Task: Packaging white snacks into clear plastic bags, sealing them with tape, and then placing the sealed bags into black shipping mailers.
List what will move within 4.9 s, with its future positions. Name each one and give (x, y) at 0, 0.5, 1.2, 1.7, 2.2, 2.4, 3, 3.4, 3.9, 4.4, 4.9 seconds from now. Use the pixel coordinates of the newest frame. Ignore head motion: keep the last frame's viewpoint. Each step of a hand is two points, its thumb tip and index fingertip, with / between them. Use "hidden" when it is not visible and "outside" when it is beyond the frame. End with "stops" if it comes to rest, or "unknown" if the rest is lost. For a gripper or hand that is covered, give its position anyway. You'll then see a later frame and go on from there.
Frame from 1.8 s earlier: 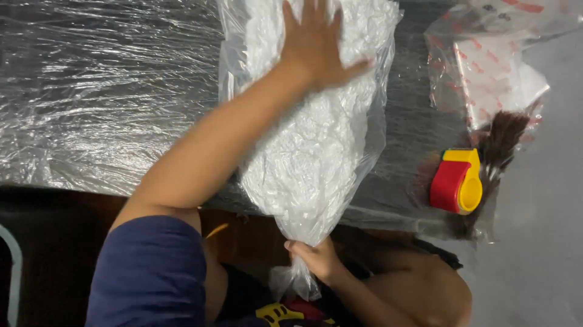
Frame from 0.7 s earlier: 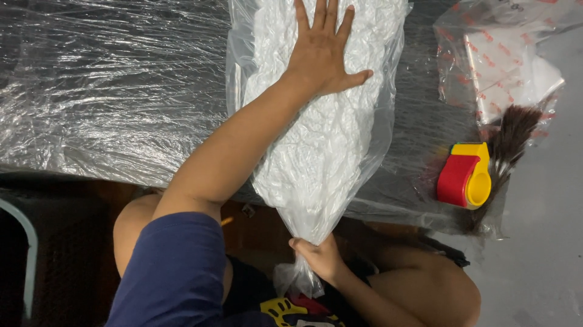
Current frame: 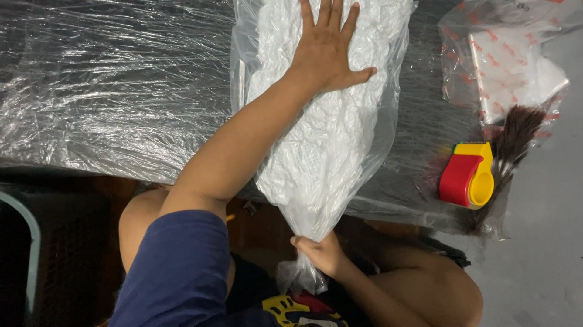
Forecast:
clear plastic bag with white contents: (322, 120) (321, 120) (321, 119) (320, 117) (324, 115) (314, 115) (305, 97) (322, 92) (320, 81) (323, 78) (327, 76)
vacuum hose with white nozzle: hidden hidden hidden hidden hidden hidden hidden (322, 271) (302, 262) (297, 265) (294, 277)
left hand: (373, 68)/(353, 5) (372, 67)/(350, 3) (371, 65)/(350, 1) (370, 65)/(351, 3) (370, 35)/(339, 19) (379, 40)/(406, 21) (419, 61)/(419, 40) (324, 150)/(307, 127) (313, 234)/(295, 207) (311, 230)/(301, 210) (281, 224)/(314, 254)
right hand: (297, 242)/(297, 238) (296, 241)/(298, 239) (297, 240)/(299, 241) (294, 240)/(293, 240) (294, 245)/(300, 246) (292, 245)/(291, 238) (287, 241)/(284, 215) (292, 219)/(292, 209) (276, 196)/(281, 185) (285, 183)/(272, 183) (294, 170)/(299, 189)

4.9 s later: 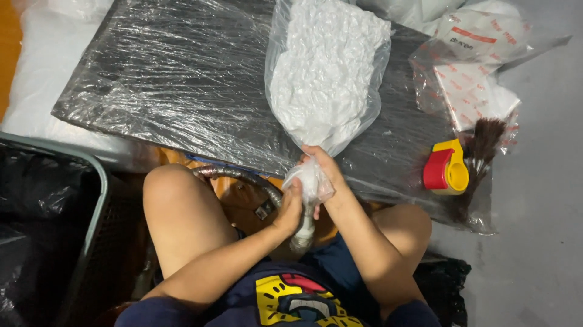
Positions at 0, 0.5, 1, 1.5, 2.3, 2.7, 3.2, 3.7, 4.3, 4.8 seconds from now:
clear plastic bag with white contents: (328, 77) (321, 72) (321, 69) (323, 71) (323, 68) (334, 52) (335, 62) (333, 59) (335, 63) (332, 70)
vacuum hose with white nozzle: (303, 225) (300, 223) (295, 214) (297, 208) (303, 201) (316, 220) (261, 206) (283, 202) (272, 179) (285, 185)
left hand: (295, 175)/(320, 212) (274, 170)/(310, 201) (311, 185)/(308, 195) (319, 198)/(310, 205) (315, 209)/(307, 212) (317, 245)/(308, 229) (225, 193)/(243, 195) (261, 190)/(262, 194) (304, 180)/(303, 174) (315, 184)/(317, 186)
right hand: (305, 145)/(309, 160) (302, 137)/(302, 147) (306, 122)/(294, 134) (308, 120)/(294, 130) (321, 124)/(310, 124) (339, 110)/(324, 115) (316, 135)/(327, 127) (317, 138)/(327, 139) (320, 140)/(328, 142) (326, 139)/(332, 142)

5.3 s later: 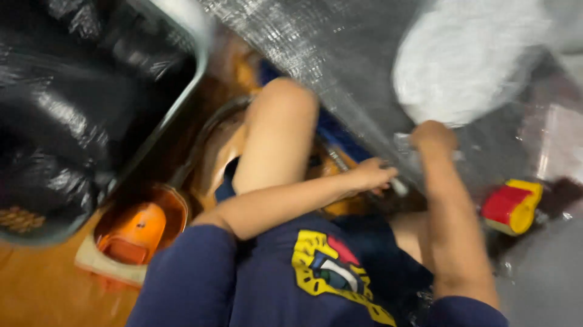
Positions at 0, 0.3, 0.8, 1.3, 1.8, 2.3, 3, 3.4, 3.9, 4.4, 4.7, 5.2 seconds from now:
clear plastic bag with white contents: (469, 59) (418, 92) (429, 134) (413, 96) (438, 62) (480, 43) (486, 51) (520, 24) (475, 46) (467, 53) (472, 50) (501, 36)
vacuum hose with white nozzle: (351, 171) (352, 186) stops
left hand: (387, 168)/(376, 168) (234, 176)/(239, 175) (125, 289)/(104, 299) (124, 279)/(93, 284) (130, 276)/(105, 278) (368, 56)/(350, 56) (446, 55)/(413, 44) (536, 78)/(560, 24) (447, 136)/(470, 103) (428, 60)/(390, 53) (447, 54)/(407, 56) (479, 120)/(522, 62)
right hand: (423, 135)/(426, 139) (416, 145)/(426, 145) (425, 143)/(436, 139) (413, 139)/(426, 140) (410, 135)/(421, 136) (428, 131)/(425, 137) (432, 136)/(421, 141) (401, 115)/(395, 118) (389, 136)/(385, 144) (399, 135)/(395, 145) (407, 132)/(402, 142) (408, 123)/(399, 122)

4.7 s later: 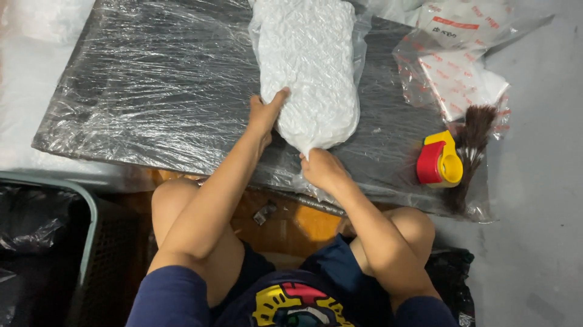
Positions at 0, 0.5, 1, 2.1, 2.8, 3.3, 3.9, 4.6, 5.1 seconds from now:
clear plastic bag with white contents: (308, 73) (311, 59) (308, 73) (307, 67) (304, 69) (307, 80) (301, 80) (304, 125) (312, 133)
left hand: (290, 88)/(270, 100) (340, 127)/(334, 72) (335, 140)/(334, 106) (315, 141)/(311, 145) (312, 133)/(314, 140) (311, 137)/(311, 144) (309, 138)/(308, 141) (309, 134)/(308, 142) (313, 135)/(313, 147)
right hand: (305, 159)/(311, 166) (299, 154)/(295, 155) (298, 158)/(307, 167) (301, 144)/(306, 143) (312, 152)/(317, 148) (310, 159)/(319, 143) (308, 168)/(317, 141) (323, 158)/(328, 141) (311, 169)/(311, 162)

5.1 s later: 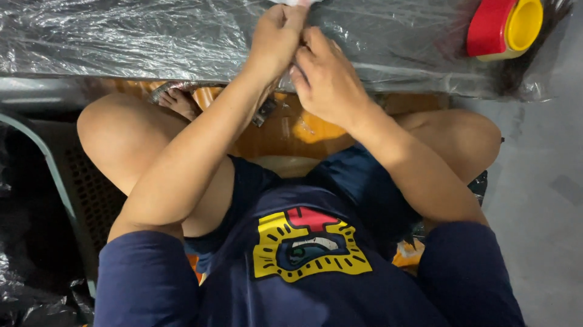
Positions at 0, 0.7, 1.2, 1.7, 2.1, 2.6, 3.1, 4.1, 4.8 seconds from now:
clear plastic bag with white contents: (296, 3) outside outside outside outside outside outside outside outside
thin clear plastic strip: (285, 126) (285, 126) (293, 134) (297, 131) (355, 49) outside outside (347, 83) (331, 145)
left hand: (298, 6)/(300, 30) (305, 18)/(304, 24) (301, 16)/(300, 23) (307, 17)/(299, 28) (310, 16)/(306, 36) (311, 27)/(305, 36) (321, 37)/(306, 27) (315, 31)/(301, 26) (306, 25)/(307, 37)
right hand: (297, 68)/(297, 56) (305, 125)/(306, 123) (293, 134)/(292, 130) (330, 144)/(330, 144) (352, 74)/(353, 74) (353, 22)/(356, 25) outside (346, 83)/(341, 77) (328, 137)/(327, 137)

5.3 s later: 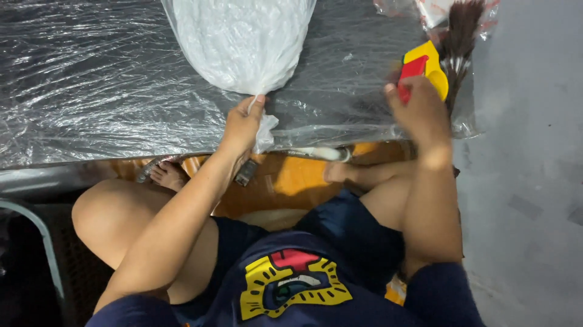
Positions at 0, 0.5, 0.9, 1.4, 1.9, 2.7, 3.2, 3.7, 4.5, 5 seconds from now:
clear plastic bag with white contents: (240, 44) (241, 40) (238, 44) (233, 38) (231, 39) (233, 39) (238, 45) (239, 54) (241, 81) (240, 93)
red and yellow tape dispenser: (423, 74) (414, 72) (373, 99) (309, 118) (284, 108) (269, 114) (266, 121) (282, 130) (329, 172) (316, 184)
left hand: (264, 95)/(267, 100) (258, 94)/(264, 107) (256, 107)/(263, 111) (251, 107)/(259, 112) (239, 110)/(259, 109) (243, 105)/(258, 104) (248, 102)/(258, 105) (252, 107)/(260, 116) (244, 124)/(251, 134) (243, 134)/(249, 149)
right hand: (380, 95)/(390, 97) (403, 79)/(428, 77) (401, 88)/(394, 91) (347, 90)/(344, 115) (314, 89)/(300, 98) (295, 105)/(286, 100) (286, 109)/(288, 114) (298, 125)/(307, 128) (348, 175)/(352, 171) (324, 185)/(336, 188)

